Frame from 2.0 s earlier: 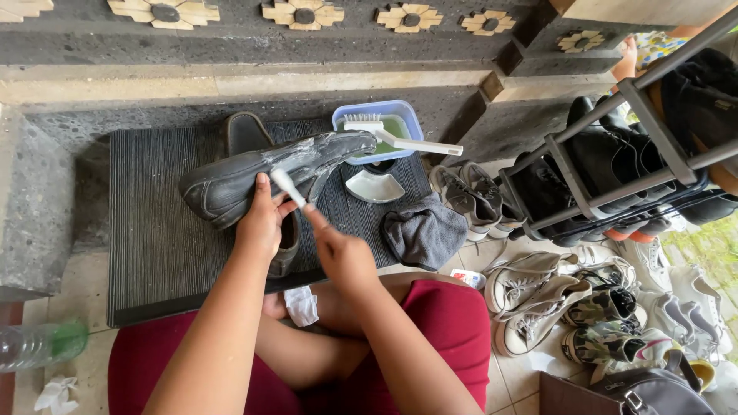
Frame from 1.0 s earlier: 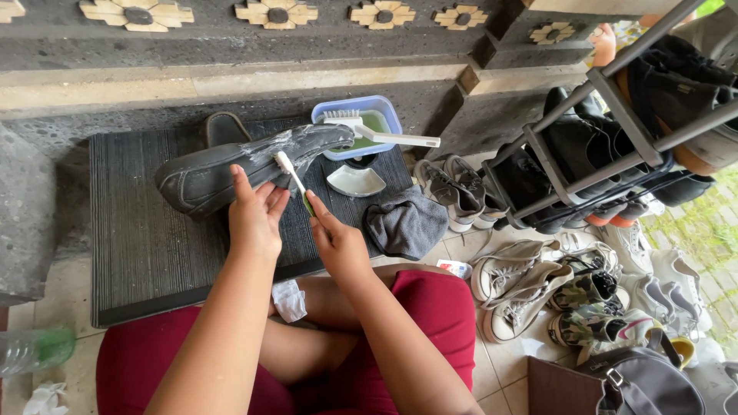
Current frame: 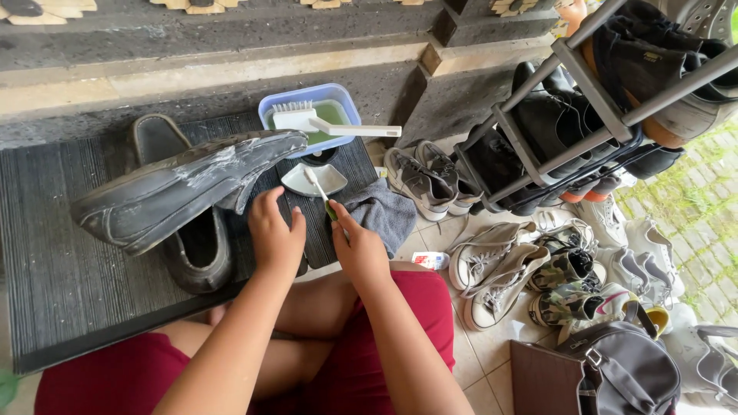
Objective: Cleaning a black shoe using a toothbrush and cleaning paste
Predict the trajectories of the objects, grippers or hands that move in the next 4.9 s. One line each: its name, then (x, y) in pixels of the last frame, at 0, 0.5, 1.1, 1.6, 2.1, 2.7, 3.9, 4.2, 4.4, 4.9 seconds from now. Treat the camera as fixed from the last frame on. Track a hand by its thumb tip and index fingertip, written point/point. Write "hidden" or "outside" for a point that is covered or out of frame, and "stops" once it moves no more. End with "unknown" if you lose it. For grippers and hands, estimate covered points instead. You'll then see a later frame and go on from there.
white and green toothbrush: (327, 204) (328, 199) (325, 199) (328, 199) (324, 199) (331, 196) (263, 203) (246, 202) (253, 188) (222, 212)
left hand: (294, 210)/(280, 189) (324, 212)/(282, 177) (322, 209)/(284, 178) (323, 211)/(285, 178) (323, 206)/(286, 179) (323, 204)/(285, 178) (150, 191)/(191, 183) (143, 183)/(198, 166) (137, 187)/(196, 166) (151, 204)/(216, 185)
right hand: (337, 226)/(333, 202) (343, 214)/(335, 200) (342, 215)/(329, 200) (346, 209)/(333, 197) (339, 205)/(327, 196) (345, 208)/(334, 196) (287, 232)/(273, 205) (273, 233)/(257, 204) (276, 221)/(261, 193) (248, 242)/(231, 212)

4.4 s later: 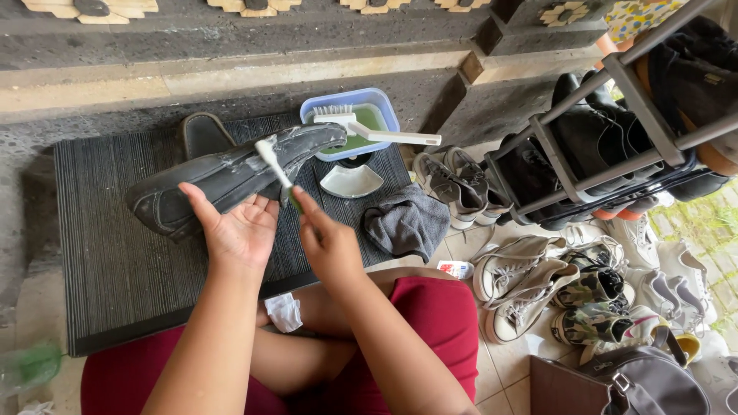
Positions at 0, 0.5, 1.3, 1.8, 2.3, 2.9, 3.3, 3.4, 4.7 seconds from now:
black leather loafer: (233, 176) (235, 177) (239, 175) (238, 176) (233, 173) (239, 170) (231, 148) (231, 150) (242, 156)
white and green toothbrush: (291, 189) (260, 211) (270, 197) (307, 189) (306, 188) (303, 184) (352, 175) (346, 176) (300, 197)
left hand: (184, 183)/(238, 164) (194, 200)/(253, 183) (200, 202)/(252, 185) (190, 192)/(252, 172) (181, 190)/(251, 163) (181, 191)/(252, 155) (164, 167)/(212, 135) (172, 166)/(213, 134) (227, 167)/(234, 174)
right hand: (311, 223)/(298, 194) (284, 242)/(270, 213) (295, 229)/(279, 203) (326, 223)/(312, 197) (324, 224)/(312, 193) (327, 222)/(314, 192) (356, 213)/(356, 180) (350, 214)/(349, 182) (313, 226)/(302, 202)

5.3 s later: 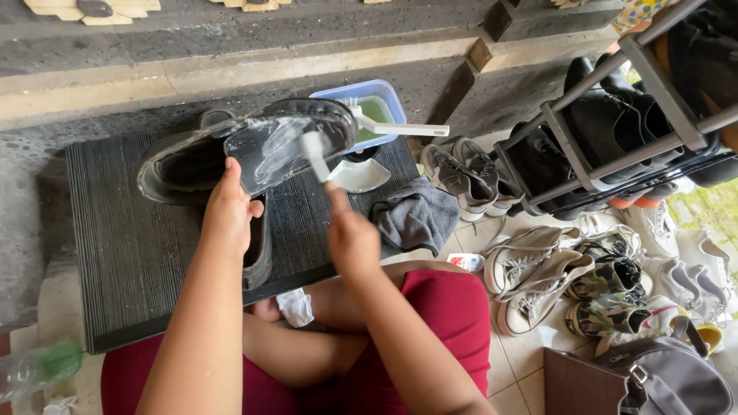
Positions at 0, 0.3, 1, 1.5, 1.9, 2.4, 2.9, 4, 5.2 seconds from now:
white and green toothbrush: (326, 183) (337, 181) (292, 195) (325, 170) (312, 175) (294, 194) (344, 171) (330, 190) (294, 211)
left hand: (233, 168)/(250, 172) (225, 159)/(245, 164) (216, 165)/(243, 149) (239, 174)/(258, 159) (242, 174)/(259, 159) (230, 171)/(253, 154) (246, 170)/(262, 148) (224, 165)/(237, 178) (218, 164)/(236, 163)
right hand: (336, 219)/(329, 192) (353, 208)/(343, 185) (309, 220)/(294, 193) (341, 204)/(333, 176) (329, 207)/(317, 177) (310, 216)/(295, 213) (352, 203)/(347, 174) (339, 217)/(334, 191) (316, 231)/(300, 212)

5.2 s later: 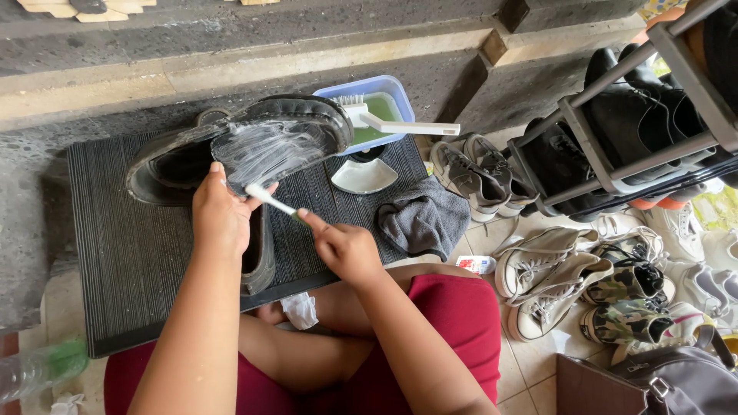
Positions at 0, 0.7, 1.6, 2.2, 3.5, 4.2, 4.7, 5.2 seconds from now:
black leather loafer: (238, 150) (239, 150) (244, 149) (249, 147) (241, 147) (244, 164) (244, 177) (243, 169)
white and green toothbrush: (294, 213) (309, 201) (284, 200) (309, 176) (350, 170) (352, 173) (346, 192) (295, 215)
left hand: (217, 164)/(235, 163) (220, 159)/(240, 156) (219, 173)/(248, 152) (233, 169)/(258, 145) (223, 169)/(226, 140) (135, 169)/(219, 163) (151, 205)/(169, 176) (185, 218)/(193, 195)
right hand: (317, 234)/(300, 214) (328, 227)/(316, 202) (305, 227)/(290, 199) (324, 208)/(314, 177) (362, 199)/(356, 173) (359, 211)/(363, 181) (356, 226)/(359, 195) (311, 247)/(306, 214)

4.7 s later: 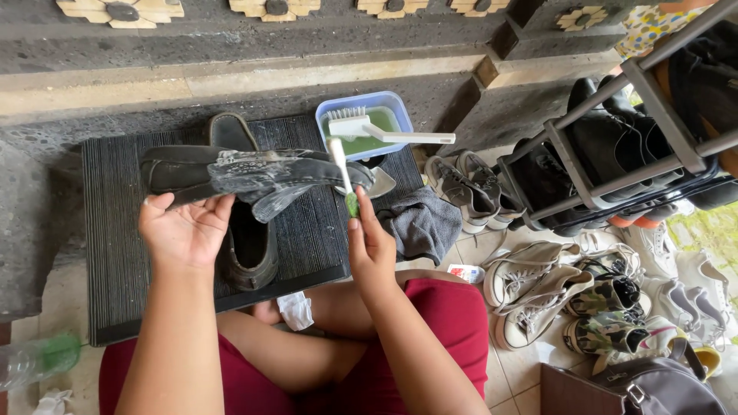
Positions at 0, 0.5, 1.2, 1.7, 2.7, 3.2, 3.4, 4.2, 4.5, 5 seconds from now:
white and green toothbrush: (349, 194) (302, 211) (327, 178) (337, 187) (362, 176) (347, 186) (358, 170) (342, 171) (321, 175) (336, 177)
left hand: (166, 197)/(184, 171) (198, 211)/(206, 190) (204, 212)/(219, 191) (206, 210)/(221, 192) (203, 211)/(218, 196) stops
right hand: (357, 226)/(361, 197) (316, 242)/(312, 211) (334, 212)/(331, 181) (337, 223)/(340, 193) (360, 202)/(370, 175) (343, 215)/(350, 189) (352, 199)/(361, 172) (340, 206)/(344, 173) (327, 214)/(325, 180) (339, 212)/(340, 182)

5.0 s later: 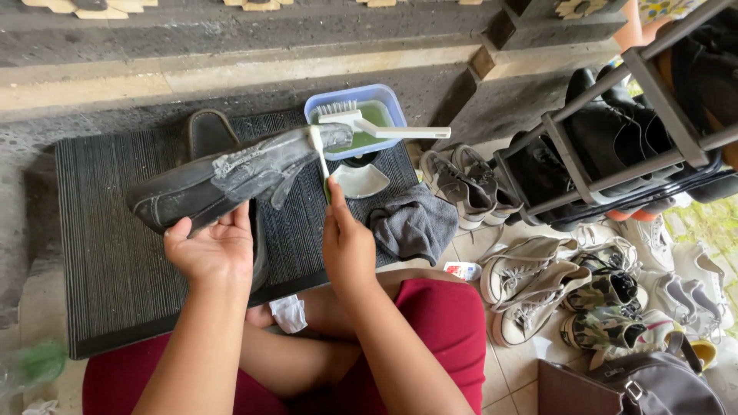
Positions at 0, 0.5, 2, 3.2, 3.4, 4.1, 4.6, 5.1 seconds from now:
white and green toothbrush: (326, 178) (323, 188) (388, 202) (360, 200) (364, 198) (356, 204) (370, 204) (354, 199)
left hand: (182, 214)/(201, 195) (183, 215)/(201, 196) (203, 229)/(232, 199) (353, 204)/(323, 173) (352, 204)/(322, 172) (353, 206)/(317, 172) (335, 212)/(309, 189) (238, 203)/(252, 199)
right hand: (330, 215)/(330, 183) (324, 221)/(323, 191) (394, 228)/(392, 202) (375, 215)/(366, 202) (379, 211)/(370, 199) (374, 215)/(364, 204) (386, 222)/(375, 214) (372, 223)/(360, 205)

